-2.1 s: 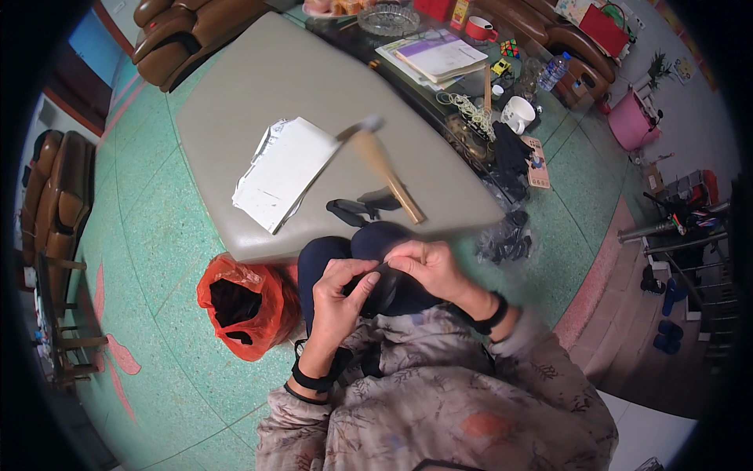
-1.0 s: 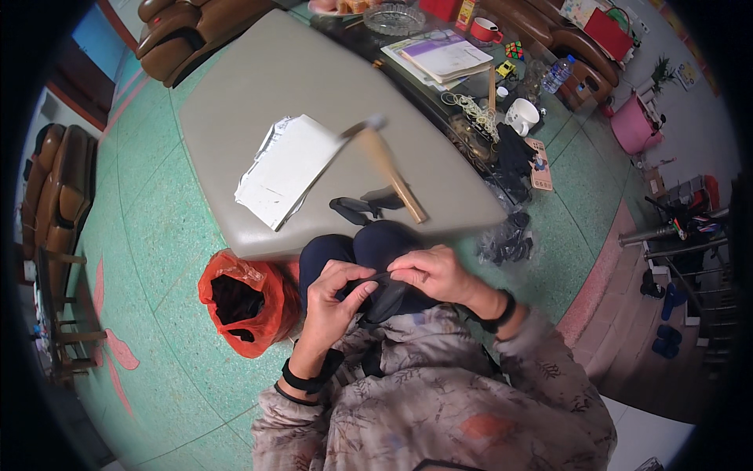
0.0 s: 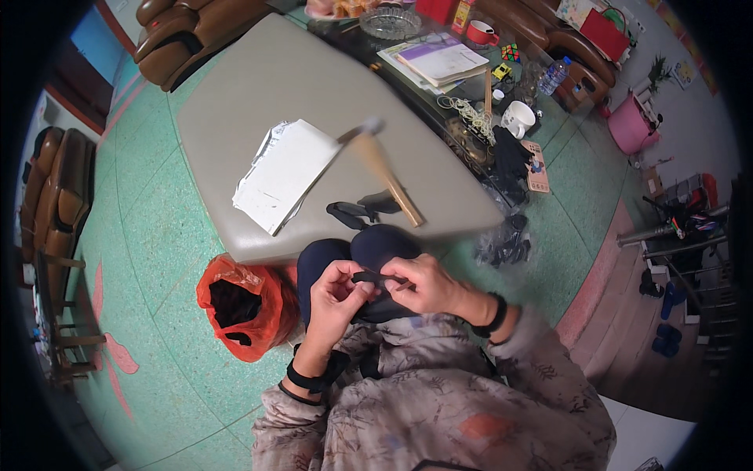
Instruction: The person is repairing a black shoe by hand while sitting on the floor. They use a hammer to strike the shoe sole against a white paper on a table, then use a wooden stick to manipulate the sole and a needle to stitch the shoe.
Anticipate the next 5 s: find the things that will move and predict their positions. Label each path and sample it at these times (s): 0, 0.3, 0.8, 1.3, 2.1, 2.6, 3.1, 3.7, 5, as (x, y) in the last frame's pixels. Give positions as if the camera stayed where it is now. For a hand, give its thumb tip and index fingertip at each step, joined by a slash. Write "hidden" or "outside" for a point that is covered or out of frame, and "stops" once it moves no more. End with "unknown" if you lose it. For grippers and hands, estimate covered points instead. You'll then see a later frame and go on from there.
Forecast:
black V-shaped fabric piece: (375, 286) (371, 293) (376, 292) (383, 288) (375, 281) (375, 284) (377, 280) (387, 315) (390, 319)
thin wooden stick: hidden hidden hidden hidden hidden (385, 279) (401, 272) (437, 293) (444, 295)
left hand: (368, 283)/(361, 274) (362, 279)/(359, 274) (368, 275)/(370, 271) (365, 285)/(365, 286) (362, 278)/(360, 282) (365, 273)/(368, 271) (355, 269)/(359, 266) (368, 307)/(373, 304) (371, 312)/(372, 309)
right hand: (392, 286)/(392, 277) (385, 289)/(386, 279) (380, 280)/(387, 276) (387, 262)/(390, 265) (387, 274)/(390, 265) (387, 276)/(387, 268) (393, 273)/(394, 264) (413, 306)/(404, 301) (419, 313)/(411, 305)

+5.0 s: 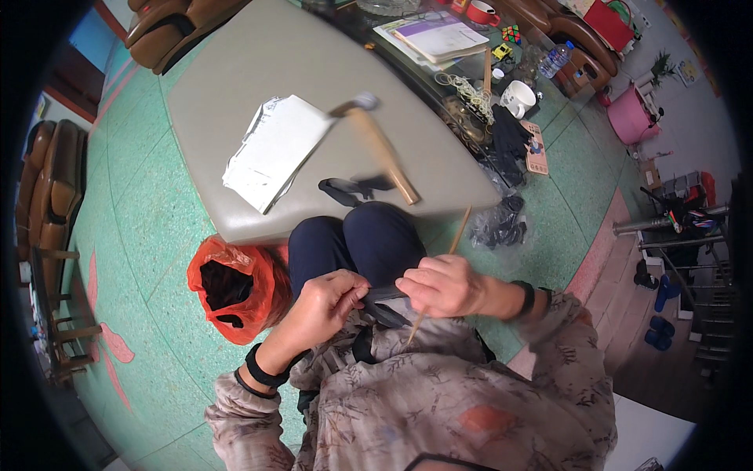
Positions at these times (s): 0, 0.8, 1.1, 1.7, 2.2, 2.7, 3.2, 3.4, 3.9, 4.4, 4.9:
black V-shaped fabric piece: (384, 300) (387, 286) (386, 286) (386, 279) (389, 281) (389, 267) (384, 254) (384, 254) (385, 259) stops
thin wooden stick: (440, 276) hidden hidden hidden (421, 273) (421, 272) hidden hidden hidden hidden hidden
left hand: (364, 292)/(365, 289) (363, 283)/(367, 278) (362, 280)/(368, 274) (369, 276)/(371, 272) (376, 272)/(375, 270) (372, 271)/(373, 263) (365, 260)/(365, 251) (363, 261)/(363, 252) (367, 263)/(367, 257) (373, 263)/(374, 256) (378, 260)/(376, 260)
right hand: (414, 294)/(405, 285) (408, 282)/(411, 269) (405, 287)/(412, 273) (403, 274)/(410, 264) (402, 268)/(399, 254) (405, 257)/(405, 236) (396, 250)/(401, 238) (395, 258)/(402, 247) (404, 259)/(408, 254) (396, 259)/(402, 258) (392, 256)/(401, 257)

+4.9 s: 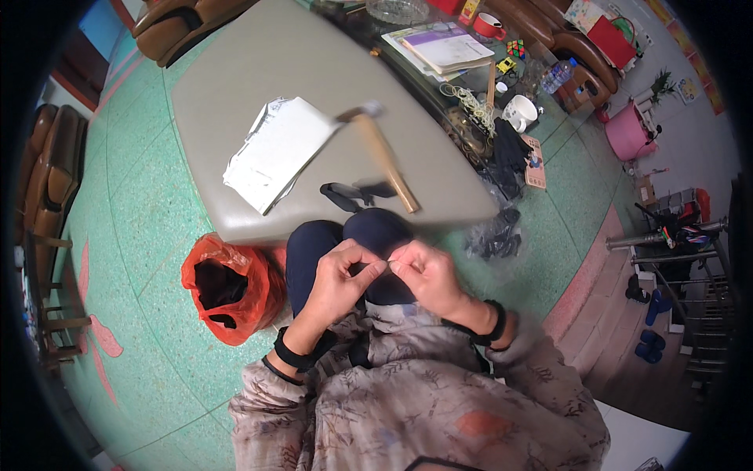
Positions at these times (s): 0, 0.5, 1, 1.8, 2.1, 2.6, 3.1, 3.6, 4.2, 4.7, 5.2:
black V-shaped fabric piece: (387, 268) (381, 289) (380, 283) (385, 261) (383, 260) (371, 263) (377, 248) (380, 243) (374, 242) (372, 243) (376, 249)
thin wooden stick: hidden hidden hidden (420, 250) (422, 254) (427, 260) (420, 256) hidden hidden hidden (417, 269)
left hand: (380, 266)/(378, 266) (370, 276)/(363, 275) (375, 259)/(371, 259) (377, 265)/(377, 268) (368, 251)/(365, 253) (361, 249)/(359, 249) (372, 254)/(370, 242) (377, 255)/(372, 255) (370, 253)/(365, 259) (370, 250)/(361, 247) (370, 257)/(372, 263)
right hand: (394, 263)/(402, 264) (405, 277)/(413, 275) (394, 271)/(400, 268) (396, 247)/(387, 240) (396, 263)/(397, 256) (398, 263)/(391, 248) (390, 253)/(392, 251) (389, 252)/(396, 252) (384, 250)/(394, 247) (379, 245)/(389, 242) (372, 235)/(378, 241)

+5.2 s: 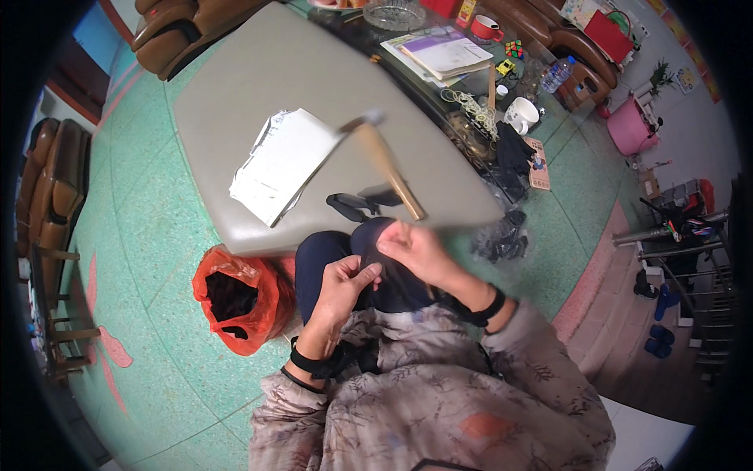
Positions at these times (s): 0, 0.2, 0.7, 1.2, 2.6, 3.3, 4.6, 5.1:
black V-shaped fabric piece: (382, 259) (378, 258) (379, 263) (377, 259) (366, 270) (361, 246) (351, 237) (376, 252)
thin wooden stick: (424, 277) (423, 277) (419, 289) (410, 280) (394, 249) (398, 245) (400, 255) (405, 258)
left hand: (377, 266)/(379, 272) (374, 262)/(378, 268) (370, 257)/(371, 268) (373, 254)/(374, 262) (362, 251)/(371, 265) (367, 253)/(373, 259) (366, 247)/(365, 250) (363, 260)/(376, 259)
right hand: (378, 245)/(384, 251) (385, 268)/(399, 275) (394, 276)/(393, 285) (386, 263)/(382, 275) (383, 268)/(392, 269) (386, 269)/(394, 270) (383, 270)/(389, 278) (399, 266)/(412, 271)

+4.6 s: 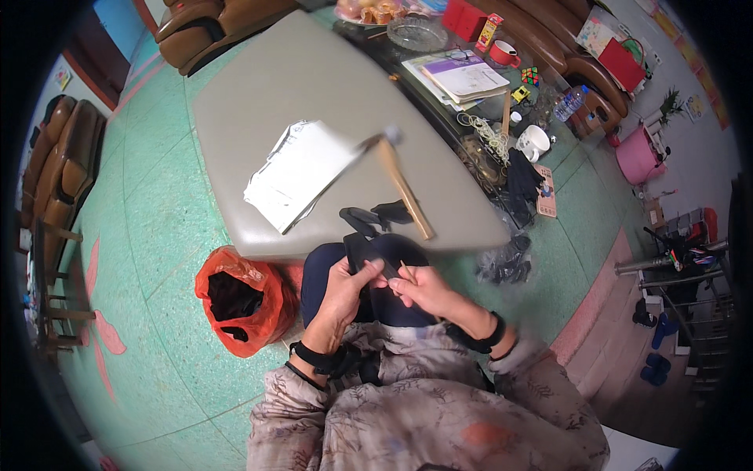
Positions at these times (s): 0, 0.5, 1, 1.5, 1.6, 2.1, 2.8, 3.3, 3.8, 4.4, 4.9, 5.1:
black V-shaped fabric piece: (362, 251) (385, 267) (390, 273) (397, 287) (399, 293) (399, 287) (397, 281) (396, 282) (394, 282) (389, 277) (333, 204) (311, 185)
thin wooden stick: (408, 272) (413, 275) (417, 279) (421, 282) (419, 285) (423, 282) (428, 278) (426, 280) (422, 285) (418, 285) hidden hidden
left hand: (376, 262)/(375, 264) (372, 274)/(384, 274) (387, 298)/(396, 294) (384, 290)/(381, 281) (383, 284)/(381, 282) (387, 282)/(383, 284) (386, 280)/(381, 281) (386, 275)/(380, 277) (384, 272)/(376, 274) (370, 271)/(364, 270) (312, 221)/(308, 214) (294, 196)/(287, 194)
right hand: (391, 285)/(396, 294) (407, 283)/(419, 288) (391, 275)/(399, 281) (392, 269)/(420, 277) (390, 269)/(414, 279) (393, 264)/(414, 272) (399, 266)/(403, 272) (399, 267)/(402, 267) (399, 265)/(403, 267) (398, 258)/(398, 259) (418, 200)/(428, 203) (410, 222)/(421, 215)

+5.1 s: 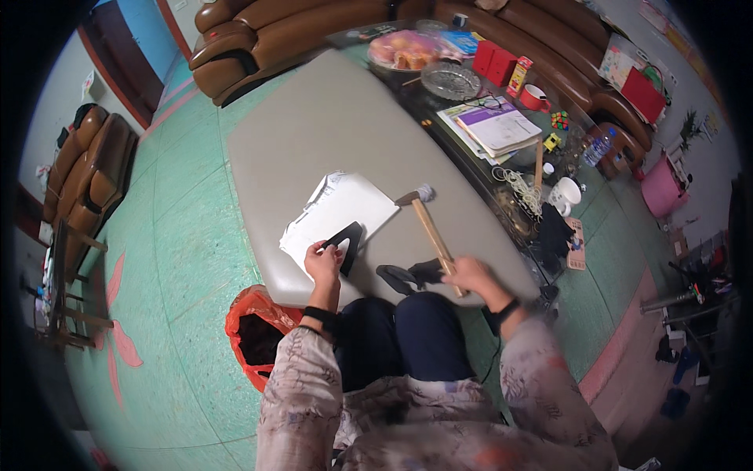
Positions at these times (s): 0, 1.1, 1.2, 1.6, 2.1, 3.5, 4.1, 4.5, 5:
wooden-handled hammer: (435, 238) (370, 240) (373, 245) (363, 244) (358, 237) (373, 250) (362, 238) (347, 240) (369, 226)
right hand: (445, 276)/(456, 270) (400, 270)/(417, 271) (401, 270)/(419, 271) (393, 270)/(411, 271) (393, 266)/(409, 267) (409, 274)/(426, 274) (391, 261)/(407, 263) (383, 267)/(399, 268) (399, 253)/(414, 258)

